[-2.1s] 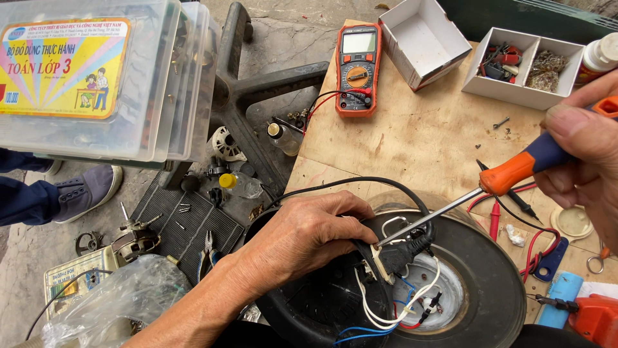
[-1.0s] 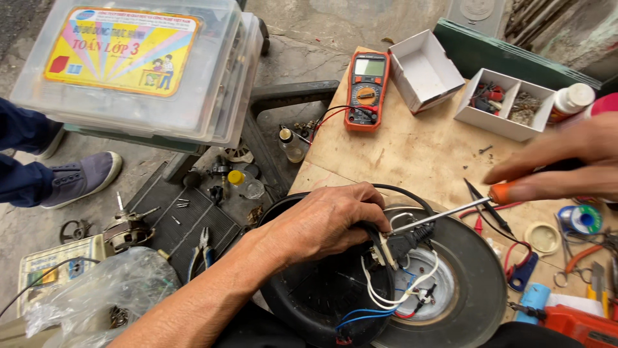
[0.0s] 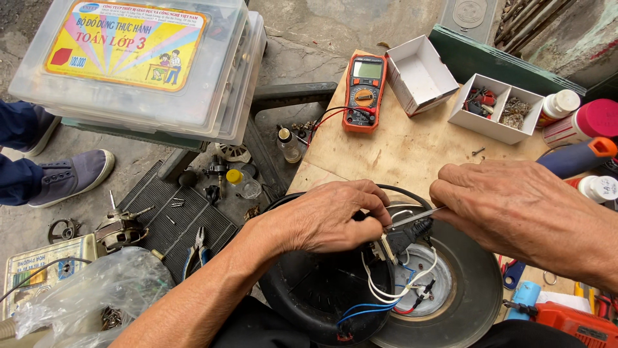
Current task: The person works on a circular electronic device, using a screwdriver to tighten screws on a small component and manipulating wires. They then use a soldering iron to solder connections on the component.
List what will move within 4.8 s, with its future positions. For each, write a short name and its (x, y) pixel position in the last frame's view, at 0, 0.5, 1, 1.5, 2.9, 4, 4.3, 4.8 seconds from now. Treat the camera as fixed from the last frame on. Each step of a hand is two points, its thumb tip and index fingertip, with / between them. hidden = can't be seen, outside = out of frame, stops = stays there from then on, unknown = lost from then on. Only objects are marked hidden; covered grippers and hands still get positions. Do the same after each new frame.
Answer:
screwdriver with orange and blue handle: (521, 178) (557, 206) (614, 307) (594, 293) (504, 283) (517, 279) (513, 275) (522, 270)
round black plastic base cover: (323, 276) (322, 272) (331, 260) (331, 260) (313, 262) stops
cream plastic power socket: (385, 248) (380, 247) (373, 241) (373, 241) (374, 244) (388, 257) stops
left hand: (380, 233)/(386, 233) (377, 229)/(379, 232) (425, 180)/(415, 188) (476, 138)/(455, 146) (394, 274)/(369, 239) (399, 281)/(383, 253) (398, 285)/(383, 250) (398, 287)/(383, 254)
right hand: (431, 219)/(461, 214) (511, 201)/(518, 208) outside (598, 297)/(590, 270) (509, 295)/(488, 272) (506, 299)/(527, 257) (498, 280)/(524, 293) (509, 287)/(508, 269)

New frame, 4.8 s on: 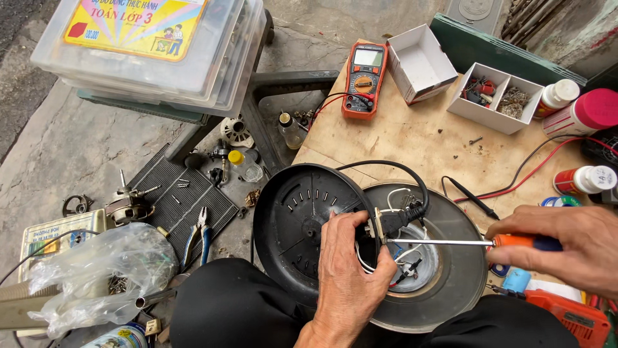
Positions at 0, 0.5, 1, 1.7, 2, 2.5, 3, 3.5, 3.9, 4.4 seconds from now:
screwdriver with orange and blue handle: (504, 243) (499, 240) (479, 237) (510, 234) (507, 236) (517, 245) (553, 259) (589, 304) (542, 258) (552, 279)
cream plastic power socket: (378, 226) (380, 229) (379, 227) (380, 224) (376, 221) (379, 223) (382, 225) (375, 213) stops
left hand: (381, 250)/(369, 218) (381, 252)/(368, 221) (384, 252)/(361, 206) (384, 248)/(357, 202) (382, 247)/(354, 201) (388, 249)/(365, 209) (392, 255)/(389, 229) (389, 247)/(392, 235) (390, 245)/(390, 234) (390, 240)/(387, 231)
right hand: (491, 259)/(492, 243) (491, 247)/(505, 229) (514, 238)/(479, 219) (594, 175)/(555, 193) (572, 203)/(545, 202) (574, 219)/(562, 178) (571, 219)/(545, 199) (524, 250)/(506, 250) (433, 234)/(452, 236) (436, 239)/(451, 241)

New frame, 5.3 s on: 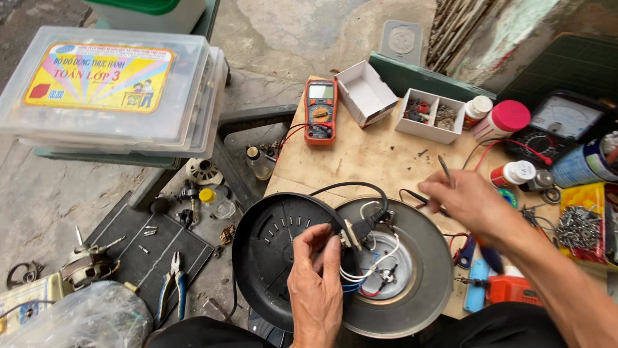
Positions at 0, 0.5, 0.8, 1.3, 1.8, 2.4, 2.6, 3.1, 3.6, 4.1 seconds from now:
screwdriver with orange and blue handle: (468, 215) (441, 184) (476, 251) stops
round black plastic base cover: (288, 257) (289, 257) (288, 256) (292, 263) (297, 265) (301, 268) (302, 272) (296, 279) (298, 286) (301, 284)
cream plastic power socket: (350, 235) (348, 236) (348, 236) (354, 239) (359, 238) (366, 237) (366, 238) (357, 239) stops
black power cord with plug: (364, 227) (364, 227) (364, 227) (369, 231) (375, 230) (382, 230) (383, 231) (372, 232) (367, 232) (366, 231)
left hand: (339, 245)/(332, 229) (344, 254)/(340, 229) (346, 254)/(340, 229) (349, 255)/(342, 232) (356, 253)/(348, 233) (348, 244)/(350, 238) (348, 245)/(348, 241) (338, 248)/(341, 242) (335, 252)/(342, 246) (346, 266)/(339, 244)
right hand: (417, 189)/(424, 210) (421, 173)/(428, 193) (419, 200)/(418, 177) (373, 243)/(359, 226) (377, 243)/(364, 227) (385, 248)/(371, 224) (382, 244)/(372, 228) (373, 245)/(354, 226) (369, 243)/(353, 221) (371, 242)/(359, 224)

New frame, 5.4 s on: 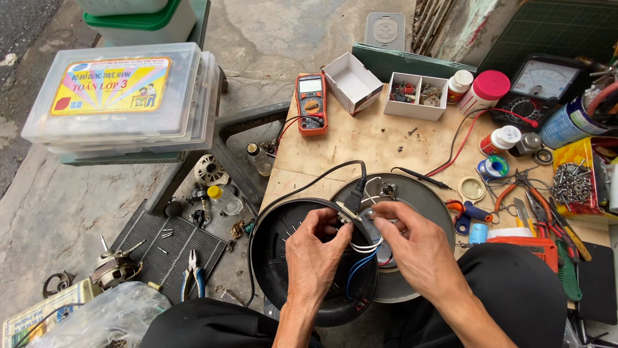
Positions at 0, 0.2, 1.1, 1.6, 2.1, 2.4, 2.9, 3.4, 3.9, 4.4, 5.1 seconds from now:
round black plastic base cover: (311, 263) (313, 262) (294, 223) (303, 205) (302, 206) (302, 203) (291, 205) (292, 218) (291, 234) (292, 241) (280, 239)
cream plastic power socket: (346, 214) (347, 212) (342, 196) (353, 197) (351, 195) (353, 194) (350, 198) (355, 196) (354, 194) (358, 195) (358, 197)
black power cord with plug: (354, 198) (354, 198) (354, 193) (365, 196) (364, 192) (365, 191) (362, 197) (372, 191) stops
left hand: (349, 225)/(343, 217) (350, 225)/(343, 218) (351, 213)/(331, 192) (358, 213)/(343, 188) (356, 209)/(340, 187) (358, 209)/(344, 187) (359, 225)/(349, 170) (350, 211)/(339, 195) (354, 224)/(333, 187) (321, 222)/(309, 199) (338, 205)/(333, 188)
right hand: (378, 221)/(370, 214) (372, 209)/(363, 202) (351, 204)/(365, 191) (366, 209)/(365, 193) (362, 206)/(365, 188) (367, 207)/(363, 188) (365, 207)/(364, 194) (372, 204)/(361, 190) (374, 200)/(365, 184) (377, 201)/(366, 183) (379, 205)/(364, 185)

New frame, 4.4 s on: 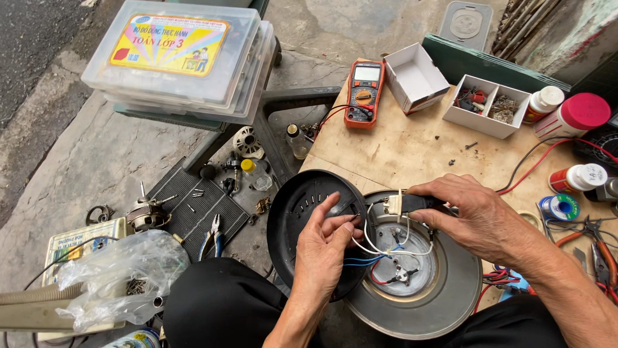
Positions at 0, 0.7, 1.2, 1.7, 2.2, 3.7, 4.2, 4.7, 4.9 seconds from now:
screwdriver with orange and blue handle: hidden hidden hidden hidden (497, 240) hidden (410, 347) outside outside
round black plastic base cover: (314, 235) (305, 231) (308, 233) (322, 240) (321, 255) stops
cream plastic power socket: (395, 205) (395, 207) (398, 205) (379, 206) (358, 207) (345, 234) stops
black power cord with plug: (414, 203) (416, 205) (418, 198) (387, 177) (331, 191) (323, 243) (324, 244) stops
left hand: (349, 224)/(341, 195) (372, 213)/(370, 192) (382, 218)/(383, 206) (391, 198)/(387, 168) (356, 190)/(355, 187) (336, 222)/(345, 222) (338, 223)/(348, 219) (340, 228)/(355, 225) (340, 225)/(353, 224)
right hand: (415, 217)/(407, 194) (417, 222)/(405, 196) (424, 205)/(408, 196) (390, 183)/(380, 183) (507, 248)/(523, 246) unknown

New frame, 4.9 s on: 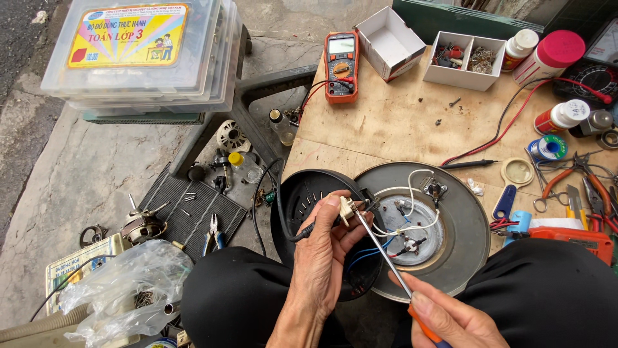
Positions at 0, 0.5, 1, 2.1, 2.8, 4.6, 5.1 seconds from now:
screwdriver with orange and blue handle: (418, 314) (421, 301) (411, 308) (400, 305) (399, 274) (423, 289) (419, 290)
left hand: (335, 199)/(348, 197) (335, 197)/(349, 195) (339, 195)/(353, 195) (335, 196)/(354, 194) (335, 194)/(349, 193) (324, 191)/(338, 190) (325, 191)/(341, 189)
right hand: (417, 303)/(394, 274) (416, 288)/(413, 257) (385, 304)/(401, 293) (376, 263)/(384, 277) (381, 259)/(391, 273) (413, 291)/(421, 301) (406, 289)/(414, 286)

